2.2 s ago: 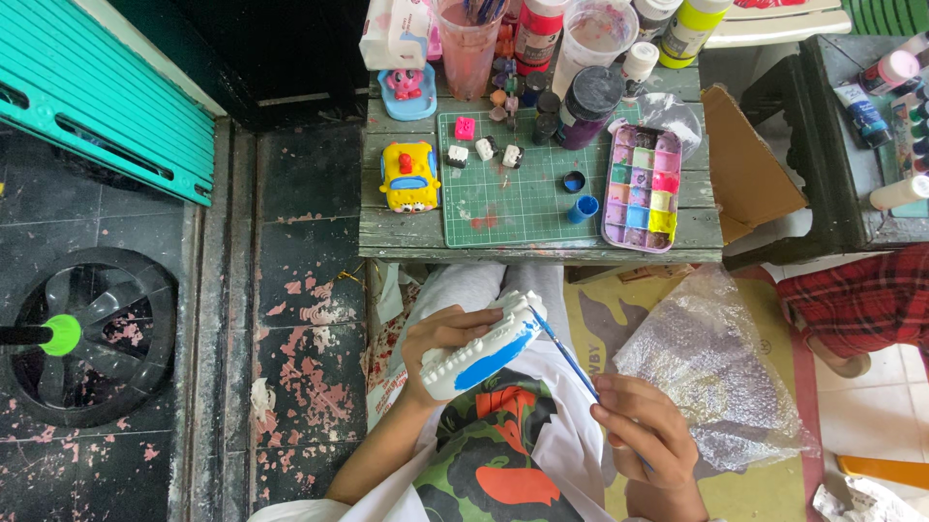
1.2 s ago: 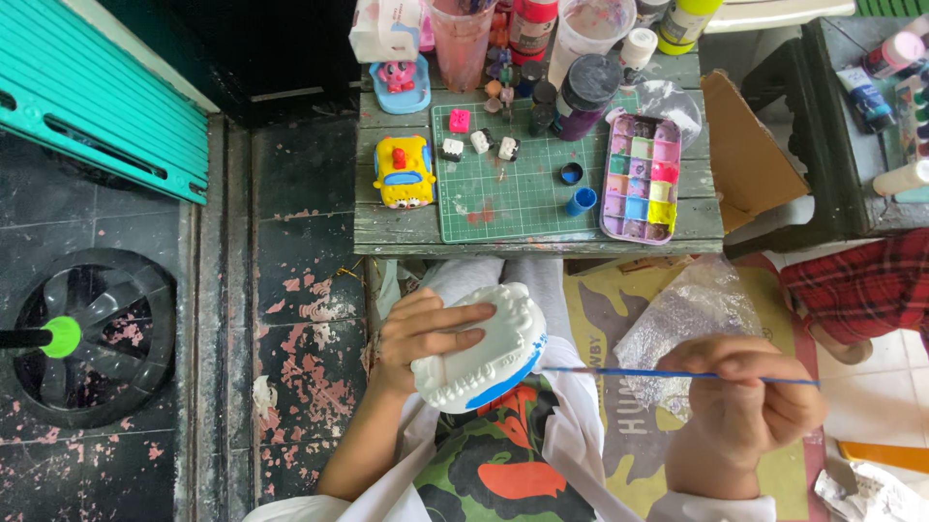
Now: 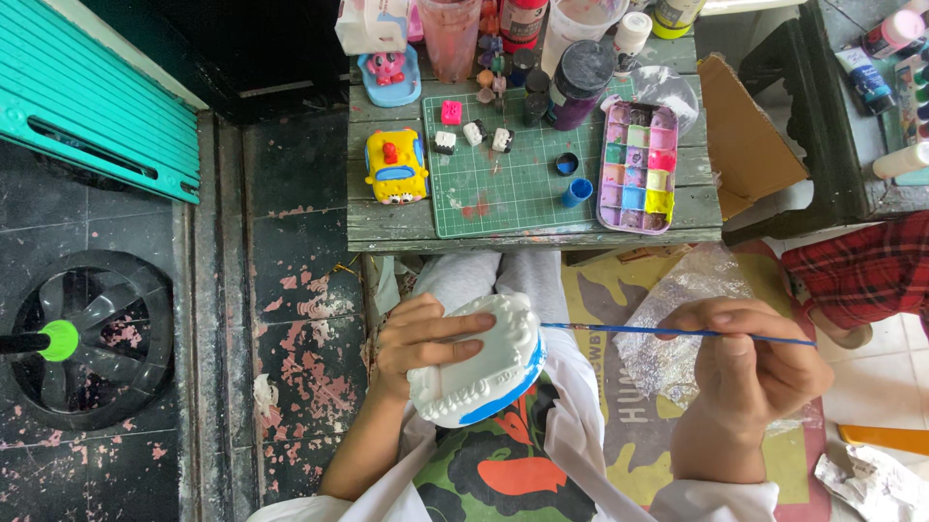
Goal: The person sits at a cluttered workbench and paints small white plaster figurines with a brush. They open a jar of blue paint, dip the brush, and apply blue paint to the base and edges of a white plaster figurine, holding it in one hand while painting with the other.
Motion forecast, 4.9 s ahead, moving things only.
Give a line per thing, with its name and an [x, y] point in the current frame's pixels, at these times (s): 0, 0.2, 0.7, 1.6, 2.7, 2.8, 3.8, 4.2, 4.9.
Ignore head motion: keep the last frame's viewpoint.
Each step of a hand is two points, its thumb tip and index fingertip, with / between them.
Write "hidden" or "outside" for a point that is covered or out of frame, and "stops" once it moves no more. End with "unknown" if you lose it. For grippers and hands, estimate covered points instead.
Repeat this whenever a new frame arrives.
thin blue paintbrush: [678, 332] [677, 374] [678, 375] [679, 355] [667, 376] [670, 362] [675, 355] [673, 348] [659, 389]
right hand: [738, 333]/[720, 327] [737, 374]/[727, 358] [736, 373]/[728, 360] [735, 359]/[729, 348] [712, 387]/[706, 375] [715, 371]/[711, 360] [726, 361]/[719, 346] [725, 353]/[717, 339] [717, 402]/[705, 386]

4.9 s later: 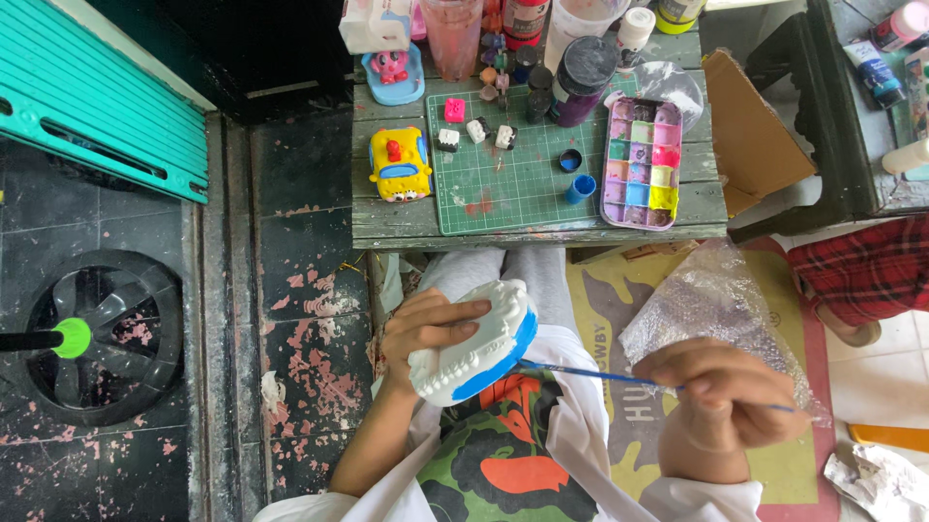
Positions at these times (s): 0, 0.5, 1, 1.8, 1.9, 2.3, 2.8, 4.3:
white plaster figurine with blue edge: [475, 345] [474, 340] [475, 333] [483, 322] [485, 320] [485, 319] [486, 321] [538, 333]
thin blue paintbrush: [656, 383] [675, 371] [646, 375] [648, 348] [637, 367] [639, 353] [657, 316] [527, 228]
left hand: [484, 351]/[473, 330] [481, 344]/[473, 325] [483, 338]/[473, 319] [489, 332]/[479, 308] [489, 332]/[480, 307] [488, 328]/[481, 304] [489, 333]/[481, 308] [516, 335]/[531, 276]
right hand: [712, 395]/[702, 380] [732, 378]/[722, 362] [704, 389]/[697, 372] [695, 368]/[692, 355] [694, 377]/[692, 361] [684, 367]/[678, 354] [709, 334]/[701, 319] [583, 235]/[562, 229]

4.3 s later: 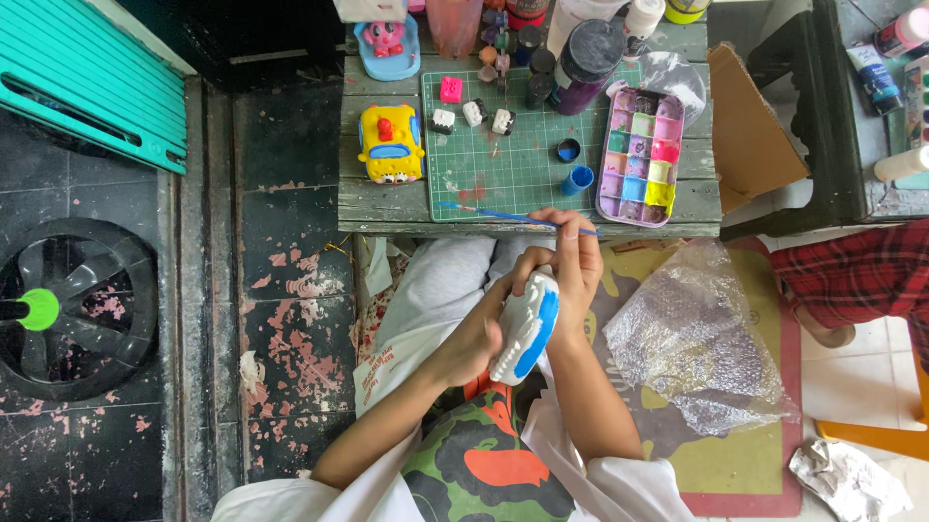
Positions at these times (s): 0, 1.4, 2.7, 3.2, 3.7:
white plaster figurine with blue edge: [525, 326] [476, 309] [471, 286] [513, 242] [481, 262]
thin blue paintbrush: [520, 219] [661, 268] [608, 276] [669, 248] [627, 266]
left hand: [503, 328]/[521, 268] [482, 330]/[484, 302] [469, 305]/[475, 281] [496, 276]/[512, 239] [471, 291]/[487, 259]
right hand: [576, 228]/[555, 222] [720, 275]/[716, 249] [657, 271]/[655, 264] [749, 264]/[703, 274] [703, 255]/[662, 267]

